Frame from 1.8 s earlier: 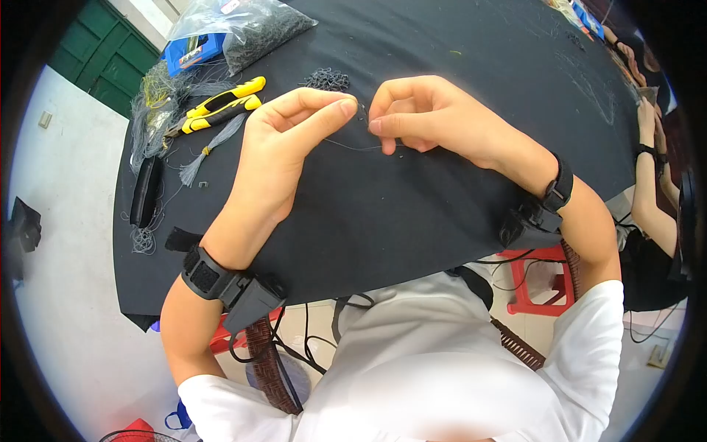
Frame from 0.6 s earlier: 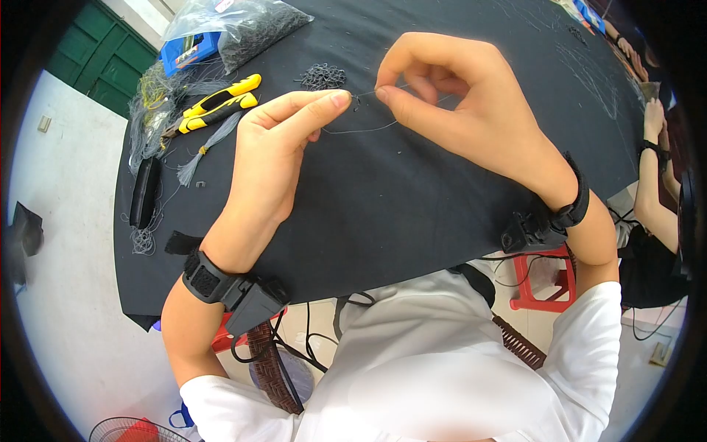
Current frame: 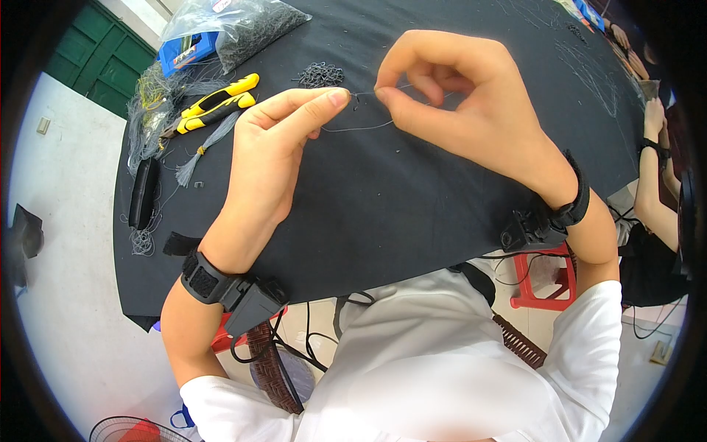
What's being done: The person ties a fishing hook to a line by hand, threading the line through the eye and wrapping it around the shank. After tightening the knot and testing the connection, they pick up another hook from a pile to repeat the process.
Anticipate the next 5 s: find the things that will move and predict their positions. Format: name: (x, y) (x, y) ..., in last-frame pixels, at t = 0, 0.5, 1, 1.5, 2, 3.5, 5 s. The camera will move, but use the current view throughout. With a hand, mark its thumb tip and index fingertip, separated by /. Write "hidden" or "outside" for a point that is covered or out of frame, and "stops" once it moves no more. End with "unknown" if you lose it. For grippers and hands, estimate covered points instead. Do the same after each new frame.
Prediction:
small dark fishing hook: (357, 101) (362, 105) (358, 104) (354, 105) (367, 111) (359, 115) (380, 119)
thin gray fishing line: (365, 128) (366, 133) (365, 131) (363, 134) (369, 134) (363, 142) (378, 152)
left hand: (338, 101)/(346, 93) (344, 106)/(351, 97) (340, 102)/(347, 96) (337, 102)/(344, 96) (348, 110)/(355, 101) (341, 109)/(348, 98) (360, 123)/(370, 108)
right hand: (402, 100)/(396, 92) (401, 98)/(394, 91) (406, 105)/(401, 100) (407, 113)/(405, 108) (404, 97)/(398, 91) (398, 118)/(391, 112) (389, 105)/(382, 98)

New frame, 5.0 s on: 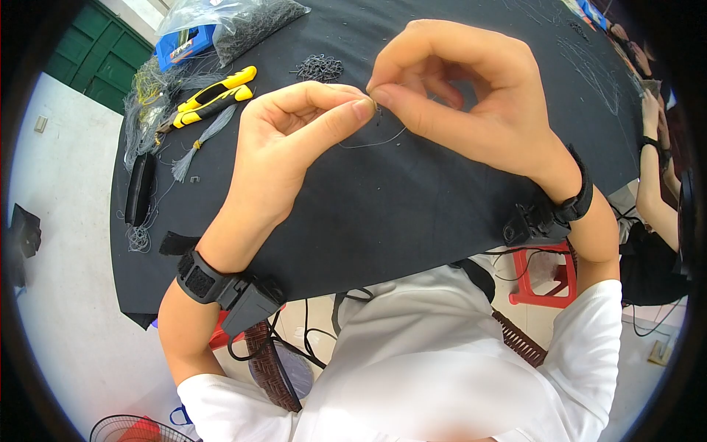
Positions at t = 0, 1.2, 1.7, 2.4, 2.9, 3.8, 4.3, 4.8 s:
small dark fishing hook: (380, 109) (372, 104) (376, 111) (371, 107) (371, 105) (356, 96) (374, 107) (378, 110)
thin gray fishing line: (379, 144) (382, 160) (385, 137) (380, 135) (380, 136) (354, 135) (380, 136) (387, 136)
left hand: (360, 113)/(370, 99) (343, 104)/(353, 93) (343, 108)/(361, 98) (338, 101)/(360, 89) (337, 102)/(358, 92) (331, 96)/(344, 81) (352, 107)/(359, 90) (355, 108)/(362, 90)
right hand: (391, 95)/(383, 87) (378, 101)/(373, 102) (399, 59)/(396, 55) (412, 61)/(401, 45) (412, 60)/(402, 42) (398, 135)/(389, 124) (414, 102)/(393, 83) (410, 81)/(396, 65)

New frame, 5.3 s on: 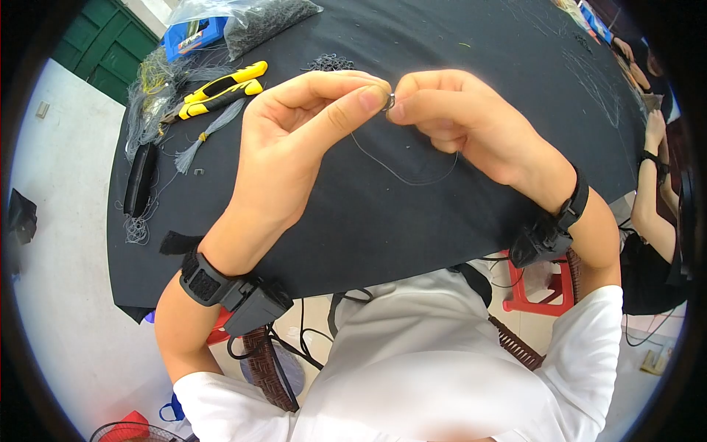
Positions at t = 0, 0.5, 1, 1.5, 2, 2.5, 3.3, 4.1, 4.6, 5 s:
small dark fishing hook: (391, 102) (383, 93) (406, 120) (419, 125) (416, 127) (425, 137) (390, 98) (406, 117) (416, 120) (385, 97)
thin gray fishing line: (414, 183) (364, 146) (409, 147) (430, 140) (425, 144) (424, 152) (369, 140) (413, 134) (429, 131) (373, 136)
left hand: (363, 104)/(382, 86) (362, 89)/(369, 77) (388, 108)/(394, 94) (392, 121)/(404, 110) (391, 119)/(402, 111) (401, 129)/(412, 121) (360, 96)/(379, 83) (386, 111)/(392, 100) (389, 121)/(401, 109) (364, 96)/(371, 85)
right hand: (402, 110)/(400, 125) (389, 144)/(400, 142) (424, 100)/(414, 88) (427, 76)/(429, 67) (425, 75)/(423, 64) (416, 88)/(410, 77) (396, 140)/(404, 136) (420, 87)/(411, 78) (421, 76)/(425, 73) (399, 136)/(413, 130)

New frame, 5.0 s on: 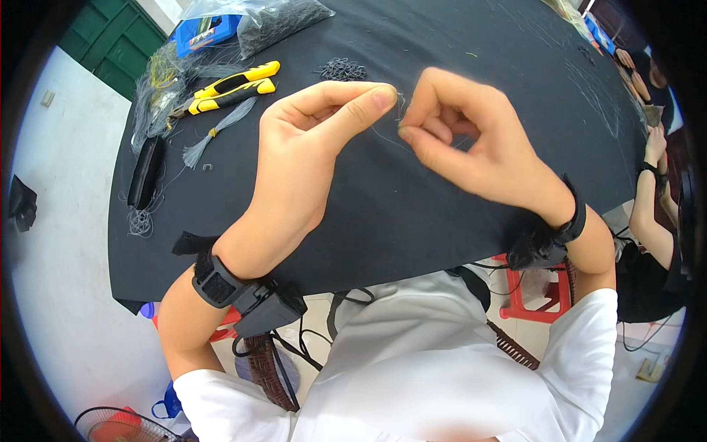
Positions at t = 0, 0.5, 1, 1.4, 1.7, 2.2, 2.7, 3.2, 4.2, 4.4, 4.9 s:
small dark fishing hook: (402, 103) (413, 128) (436, 141) (434, 132) (424, 118) (427, 121) (409, 104) (410, 114) (420, 116) (399, 96) (419, 122)
thin gray fishing line: (389, 139) (410, 141) (450, 136) (447, 135) (421, 136) (422, 135) (396, 127) (396, 130) (426, 119) (388, 119) (428, 122)
left hand: (383, 100)/(388, 91) (401, 115)/(406, 104) (413, 139)/(421, 129) (407, 132)/(417, 123) (399, 122)/(409, 105) (400, 126)/(410, 109) (381, 107)/(391, 90) (384, 113)/(394, 96) (392, 116)/(402, 101) (377, 96)/(380, 81) (399, 117)/(404, 106)
right hand: (412, 140)/(426, 135) (428, 119)/(418, 107) (434, 88)/(433, 83) (432, 90)/(435, 86) (434, 108)/(432, 104) (438, 110)/(433, 107) (428, 126)/(430, 124) (426, 144)/(416, 142) (439, 98)/(443, 96) (419, 130)/(427, 119) (435, 99)/(420, 86)

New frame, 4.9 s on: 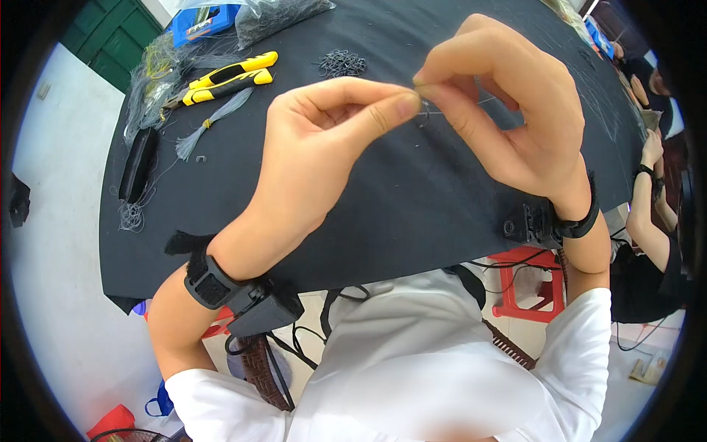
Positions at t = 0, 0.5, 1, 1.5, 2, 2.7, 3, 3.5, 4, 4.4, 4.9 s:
small dark fishing hook: (425, 114) (437, 124) (402, 87) (413, 113) (442, 132) (437, 135) (450, 142) (443, 127) (419, 105) (399, 89) (400, 97)
thin gray fishing line: (435, 113) (445, 114) (394, 106) (470, 109) (453, 121) (487, 118) (453, 135) (458, 120) (406, 116) (397, 109) (387, 123)
left hand: (405, 107)/(410, 97) (415, 125)/(420, 107) (383, 85)/(387, 71) (399, 102)/(404, 92) (421, 130)/(426, 115) (420, 124)/(425, 110) (426, 139)/(434, 127) (420, 130)/(428, 117) unknown
right hand: (443, 89)/(432, 75) (444, 74)/(444, 67) (411, 128)/(420, 120) (435, 101)/(430, 93) (446, 77)/(442, 72) (438, 103)/(427, 93) (430, 92)/(426, 83) (447, 72)/(449, 63) (415, 121)/(420, 123) (417, 137)/(405, 125) (409, 114)/(405, 107)

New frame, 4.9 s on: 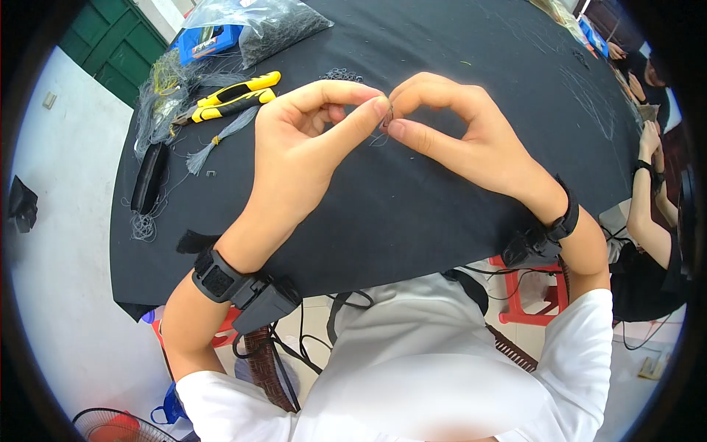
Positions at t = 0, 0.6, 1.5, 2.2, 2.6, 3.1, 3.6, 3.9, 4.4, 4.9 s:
small dark fishing hook: (390, 115) (405, 132) (426, 127) (434, 125) (433, 126) (434, 126) (432, 126) (407, 135) (399, 106) (404, 107)
thin gray fishing line: (379, 139) (386, 124) (356, 87) (343, 81) (327, 81) (323, 81) (320, 81) (379, 108) (403, 126) (407, 128)
left hand: (378, 112)/(382, 95) (380, 133)/(385, 118) (275, 56)/(283, 56) (231, 48)/(238, 49) (202, 53)/(210, 55) (194, 58)/(199, 60) (193, 59)/(199, 59) (258, 44)/(269, 36) (382, 108)/(389, 86) (379, 109)/(383, 85)
right hand: (398, 130)/(396, 124) (418, 140)/(425, 132) (433, 132)/(438, 123) (441, 128)/(449, 124) (440, 131)/(446, 124) (442, 129)/(448, 121) (438, 130)/(445, 122) (419, 129)/(426, 125) (411, 117)/(399, 103) (416, 116)/(411, 110)

